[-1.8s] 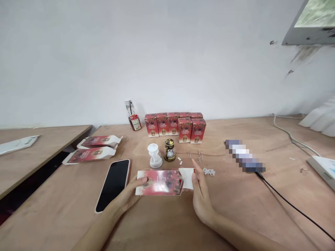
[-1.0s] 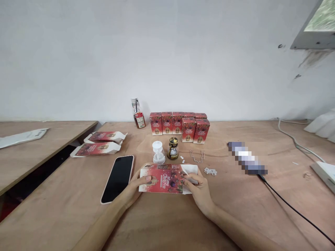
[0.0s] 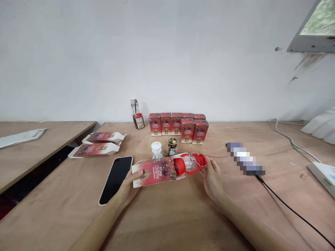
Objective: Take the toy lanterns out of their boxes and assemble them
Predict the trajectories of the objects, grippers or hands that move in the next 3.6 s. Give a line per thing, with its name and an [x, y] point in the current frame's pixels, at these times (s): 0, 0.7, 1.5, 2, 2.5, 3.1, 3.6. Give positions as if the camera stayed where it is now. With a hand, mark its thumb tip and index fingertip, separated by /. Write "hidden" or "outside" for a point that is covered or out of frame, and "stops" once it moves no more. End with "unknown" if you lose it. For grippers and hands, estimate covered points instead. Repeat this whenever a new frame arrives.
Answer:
red printed lantern box: [156, 172] [148, 160] [170, 206] [182, 212] [174, 214] stops
red toy lantern: [189, 165] [192, 176] stops
wire lantern handle: [193, 163] [193, 174] hidden hidden hidden hidden hidden
left hand: [145, 170]/[149, 161] [134, 161]/[145, 162] [154, 179]/[156, 175] [154, 186]/[153, 185] [154, 184]/[154, 182] [154, 186]/[156, 189] [152, 185]/[156, 175]
right hand: [206, 158]/[203, 160] [205, 164]/[202, 166] unknown

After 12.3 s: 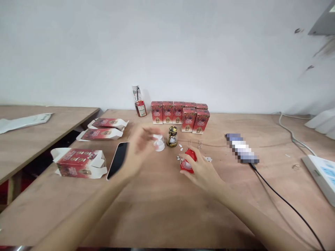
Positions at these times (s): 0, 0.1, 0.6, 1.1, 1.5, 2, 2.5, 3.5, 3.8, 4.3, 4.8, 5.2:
red toy lantern: [188, 161] [184, 164] [172, 164] [173, 163] [173, 164] [175, 169] [174, 166] [172, 172] [172, 174] [169, 166] stops
wire lantern handle: hidden hidden [186, 154] [185, 158] [185, 161] [193, 165] [197, 165] hidden hidden hidden hidden hidden
left hand: [165, 151]/[164, 140] [173, 164]/[173, 148] [172, 166]/[166, 156] [172, 164]/[168, 158] [172, 165]/[170, 157] [170, 165]/[169, 162] [171, 165]/[165, 157] [172, 170]/[179, 159] [173, 171]/[177, 162] [169, 166]/[171, 156] stops
right hand: [183, 169]/[180, 157] [181, 169]/[180, 161] [191, 164]/[188, 170] [190, 166]/[189, 173] [185, 170]/[187, 176] [193, 155]/[194, 163] [199, 153]/[198, 159] [189, 161]/[186, 160] [180, 170]/[177, 172] [186, 148]/[185, 152] [177, 167]/[174, 165] [176, 169]/[172, 171]

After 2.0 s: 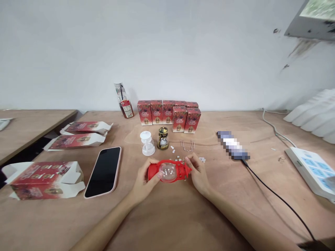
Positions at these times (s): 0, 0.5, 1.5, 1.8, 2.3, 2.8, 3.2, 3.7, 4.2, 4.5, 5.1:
red toy lantern: [169, 172] [167, 169] [164, 177] [164, 178] [160, 170] [161, 170] [161, 171] [161, 170] [156, 166] [164, 177] [166, 180]
left hand: [162, 171]/[160, 168] [162, 171]/[155, 162] [164, 176]/[171, 164] [165, 178]/[170, 167] [160, 172]/[162, 161] [162, 172]/[163, 161] [161, 173]/[163, 162] [159, 171]/[161, 161] [156, 169]/[156, 159] [165, 178]/[167, 168] [167, 180]/[170, 170]
right hand: [187, 157]/[188, 166] [193, 155]/[192, 161] [183, 164]/[179, 164] [173, 176]/[170, 179] [179, 150]/[178, 154] [169, 172]/[166, 170] [168, 175]/[164, 178] [172, 172]/[170, 178] [194, 160]/[195, 159] [177, 172]/[176, 173] [174, 179]/[171, 179]

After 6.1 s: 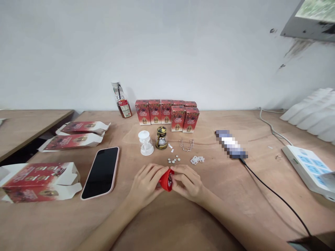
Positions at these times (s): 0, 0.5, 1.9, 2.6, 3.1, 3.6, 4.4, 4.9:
red toy lantern: [166, 180] [163, 175] [170, 153] [135, 160] hidden hidden [132, 150] [131, 140]
left hand: [167, 180]/[168, 169] [164, 176]/[165, 165] [178, 170]/[186, 167] [133, 157]/[145, 147] unknown
right hand: [175, 178]/[170, 181] [175, 173]/[169, 172] [174, 167]/[172, 168] [188, 158]/[185, 159] [178, 152]/[173, 155] [179, 150]/[174, 153] [168, 164]/[164, 167] [179, 122]/[176, 109]

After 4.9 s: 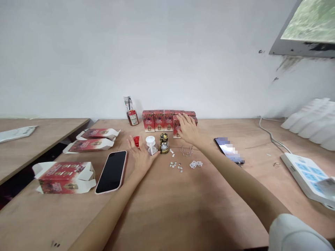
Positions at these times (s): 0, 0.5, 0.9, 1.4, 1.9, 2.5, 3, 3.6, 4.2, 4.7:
red printed lantern box: [177, 127] [177, 127] [179, 130] [182, 130] [170, 166] [163, 161] [168, 162] [178, 164] [163, 152] [156, 163]
left hand: [160, 150]/[141, 135] [162, 162]/[153, 149] [163, 167]/[158, 156] [161, 168]/[160, 158] [162, 167]/[160, 156] [154, 156]/[154, 153] [158, 162]/[156, 154] [168, 178]/[165, 162] [161, 166]/[155, 156] [163, 178]/[167, 172]
right hand: [180, 130]/[177, 118] [184, 128]/[182, 124] [183, 131]/[179, 121] [179, 136]/[182, 125] [187, 168]/[182, 155] [188, 165]/[183, 159] [183, 164]/[180, 165] [199, 151]/[196, 150] [214, 145]/[213, 143] [175, 184]/[178, 169]

